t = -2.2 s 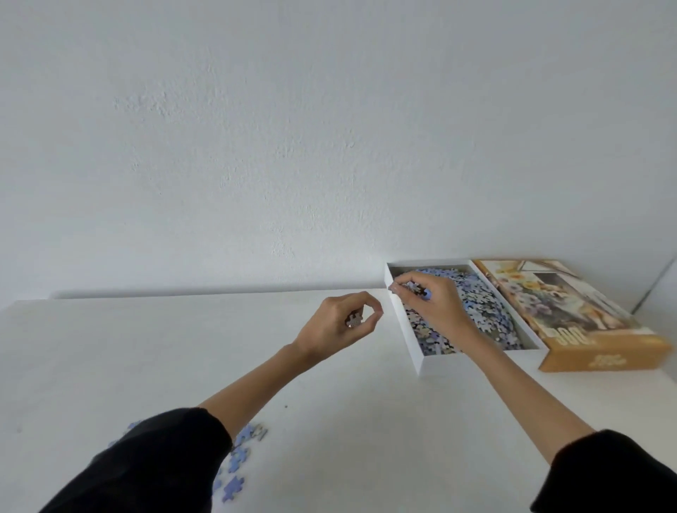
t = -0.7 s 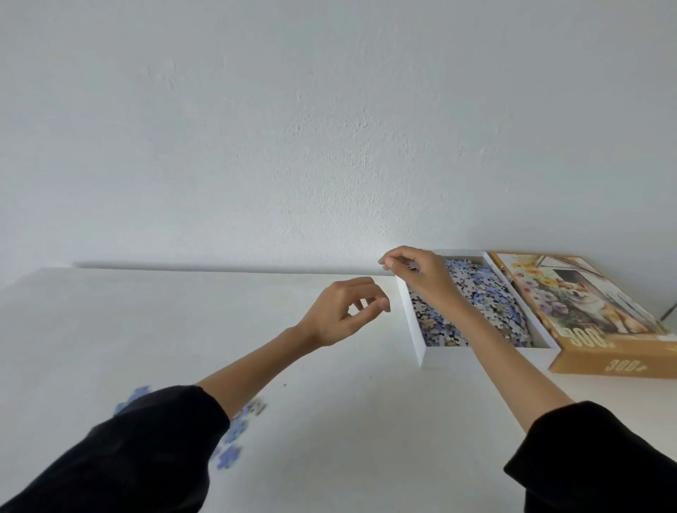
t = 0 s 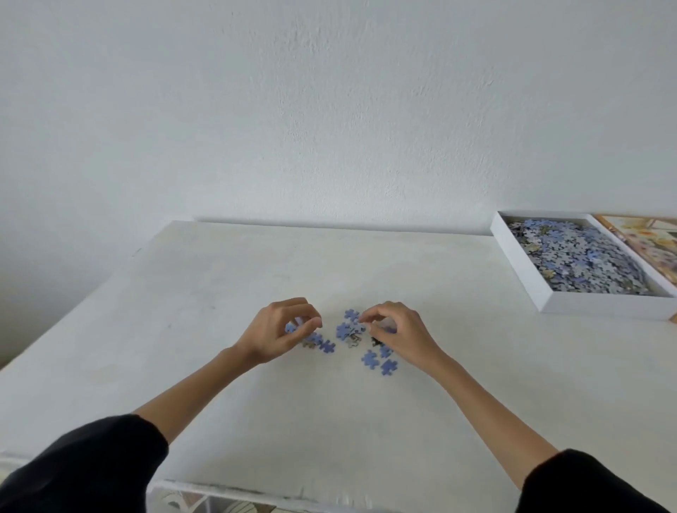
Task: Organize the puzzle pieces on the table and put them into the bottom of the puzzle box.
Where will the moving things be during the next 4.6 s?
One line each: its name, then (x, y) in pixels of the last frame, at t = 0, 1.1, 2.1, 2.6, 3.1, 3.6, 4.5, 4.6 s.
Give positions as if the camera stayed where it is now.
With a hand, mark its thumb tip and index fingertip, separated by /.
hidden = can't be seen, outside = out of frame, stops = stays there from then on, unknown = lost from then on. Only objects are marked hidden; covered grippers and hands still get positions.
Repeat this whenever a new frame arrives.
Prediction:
blue puzzle piece: (344, 331) (344, 331) (344, 331) (344, 331) (344, 331) (344, 331) (363, 310) (373, 307)
left hand: (319, 314)/(319, 327) (297, 328)/(294, 316) (294, 326)/(286, 320) (278, 311)/(282, 310) (305, 321)/(305, 309) (300, 298)/(297, 308) (294, 345)/(296, 334) (294, 346)/(296, 337)
right hand: (366, 325)/(357, 323) (427, 333)/(427, 321) (399, 330)/(404, 340) (397, 345)/(397, 336) (402, 318)/(398, 304) (377, 319)/(378, 310) (352, 312)/(360, 320) (361, 306)/(366, 319)

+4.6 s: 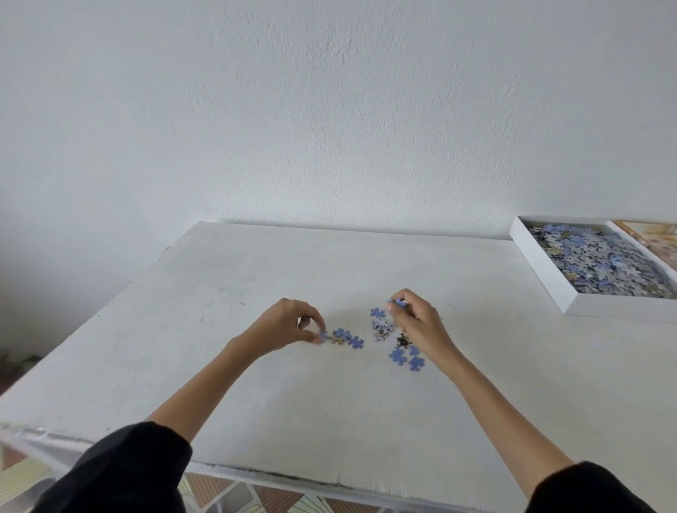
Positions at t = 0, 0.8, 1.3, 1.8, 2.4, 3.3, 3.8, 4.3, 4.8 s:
blue puzzle piece: (342, 334) (342, 334) (342, 334) (343, 331) (327, 315) hidden hidden hidden hidden
left hand: (323, 340)/(324, 331) (325, 340)/(322, 334) (323, 317)/(313, 325) (352, 337)/(346, 327) (341, 307)/(353, 301) (357, 340)/(350, 332) (356, 340)/(353, 329) (347, 334)/(345, 330) (330, 293)/(319, 298)
right hand: (390, 302)/(394, 315) (373, 327)/(375, 315) (382, 313)/(383, 309) (420, 311)/(408, 292) (380, 323)/(387, 314) (412, 306)/(396, 303) (410, 311)/(396, 306) (408, 312)/(396, 308) (371, 336)/(374, 330)

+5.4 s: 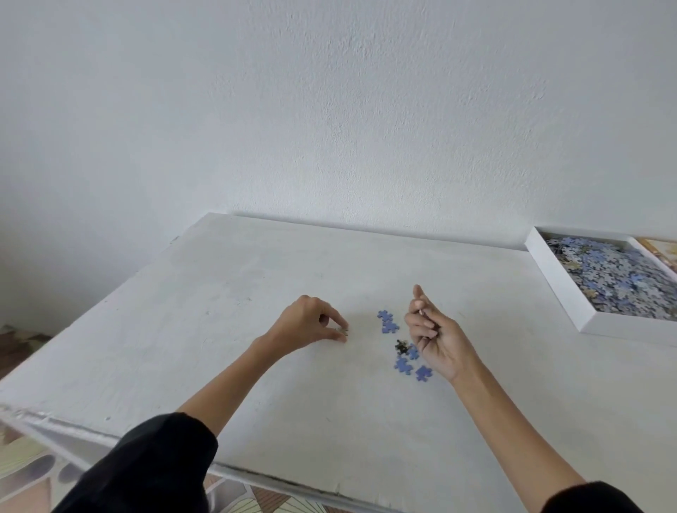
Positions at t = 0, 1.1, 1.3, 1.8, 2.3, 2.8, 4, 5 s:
blue puzzle piece: (389, 327) (389, 327) (391, 326) (403, 323) (452, 333) hidden hidden hidden
blue puzzle piece: (414, 353) (414, 353) (414, 353) (414, 353) (414, 353) (414, 353) (417, 347) (471, 340)
left hand: (348, 336)/(347, 325) (347, 305)/(348, 301) (360, 299)/(350, 302) (368, 335)/(376, 309) (390, 313)/(388, 309) (391, 321)/(383, 312) (394, 308)/(383, 325) (399, 351)/(394, 337)
right hand: (421, 303)/(412, 291) (411, 317)/(397, 315) (383, 328)/(386, 318) (397, 320)/(399, 323) (447, 316)/(440, 317) (436, 323)/(429, 338) (407, 355)/(413, 342) (461, 332)/(455, 317)

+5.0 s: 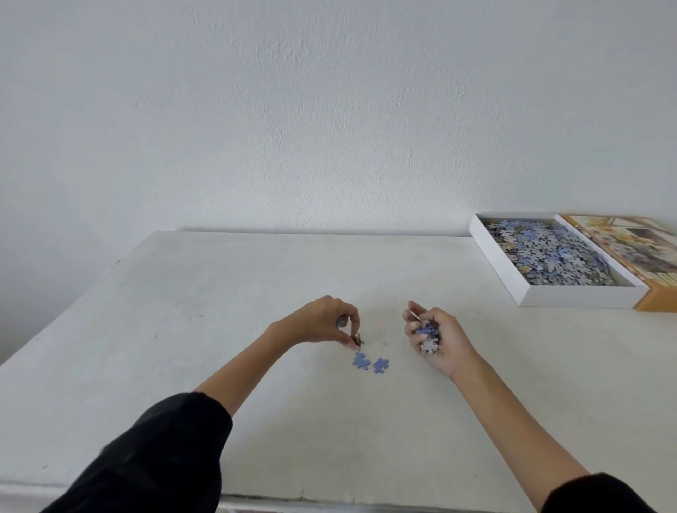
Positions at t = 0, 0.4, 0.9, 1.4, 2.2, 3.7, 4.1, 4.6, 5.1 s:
white puzzle box bottom: (553, 258) (553, 258) (553, 258) (553, 258) (553, 258) (553, 258) (541, 262) (537, 266) (486, 255)
dark puzzle piece: (358, 341) (331, 328) hidden hidden hidden hidden hidden hidden hidden
blue puzzle piece: (381, 366) (381, 366) (384, 365) (405, 326) hidden hidden hidden hidden hidden
left hand: (359, 348)/(353, 335) (336, 320)/(352, 320) (363, 364)/(367, 353) (362, 370)/(352, 353) (452, 278)/(440, 293) (540, 238)/(524, 228) (526, 238)/(514, 230) (510, 239)/(500, 231) (458, 227)/(450, 218)
right hand: (416, 321)/(408, 308) (371, 363)/(369, 353) (377, 375)/(385, 361) (397, 329)/(392, 326) (481, 276)/(478, 296) (589, 236)/(580, 231) (570, 245)/(555, 231) (559, 247)/(549, 228) (517, 230)/(512, 209)

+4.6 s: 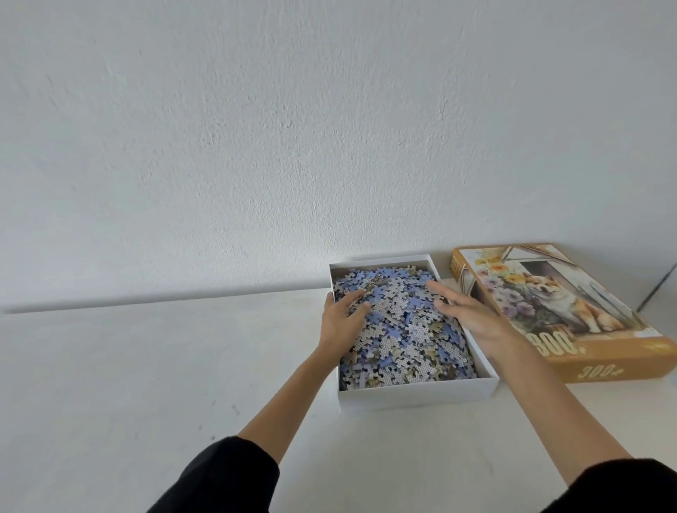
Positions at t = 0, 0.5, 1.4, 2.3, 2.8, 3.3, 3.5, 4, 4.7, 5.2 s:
white puzzle box bottom: (405, 331) (309, 343) outside outside stops
left hand: (368, 301)/(364, 286) (274, 307)/(276, 288) (11, 485)/(50, 430) (79, 419)/(99, 391) (61, 496)/(108, 432) (108, 421)/(135, 386) (103, 421)/(133, 384) (80, 491)/(124, 411) outside/(107, 422) outside/(93, 459)
right hand: (429, 304)/(421, 278) (345, 307)/(347, 272) (113, 499)/(133, 426) (124, 410)/(130, 386) (95, 467)/(122, 439) (131, 423)/(163, 384) (122, 421)/(144, 380) (54, 507)/(129, 418) outside/(105, 433) outside/(94, 465)

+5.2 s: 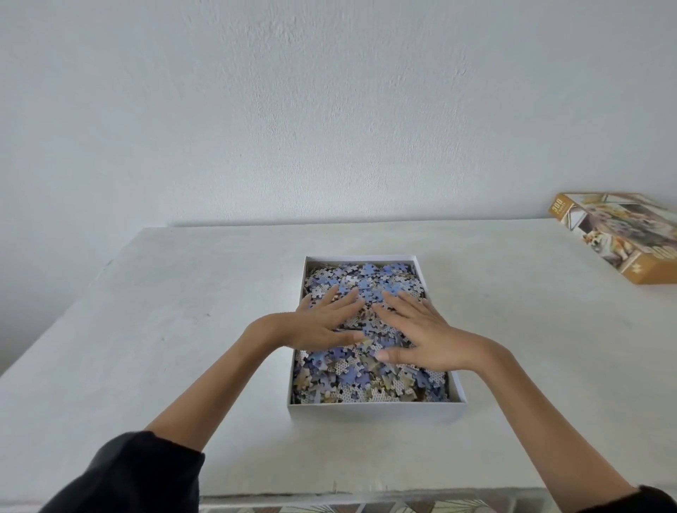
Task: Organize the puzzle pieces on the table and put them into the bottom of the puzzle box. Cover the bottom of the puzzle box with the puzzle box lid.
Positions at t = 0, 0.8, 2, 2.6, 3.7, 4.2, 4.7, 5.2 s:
orange puzzle box lid with dog picture: (621, 232) (621, 232) (621, 232) (599, 247) (512, 208) (400, 233) (359, 281) (365, 291)
left hand: (363, 337)/(367, 297) (354, 306)/(352, 288) (571, 207)/(564, 199) (641, 226)/(607, 213) (537, 188)/(512, 171) (404, 228)/(385, 207) (338, 284)/(330, 266) (335, 292)/(333, 278)
right hand: (376, 353)/(372, 299) (390, 320)/(393, 290) (626, 224)/(623, 206) outside (602, 204)/(612, 179) (469, 243)/(474, 217) (406, 300)/(414, 267) (407, 312)/(415, 278)

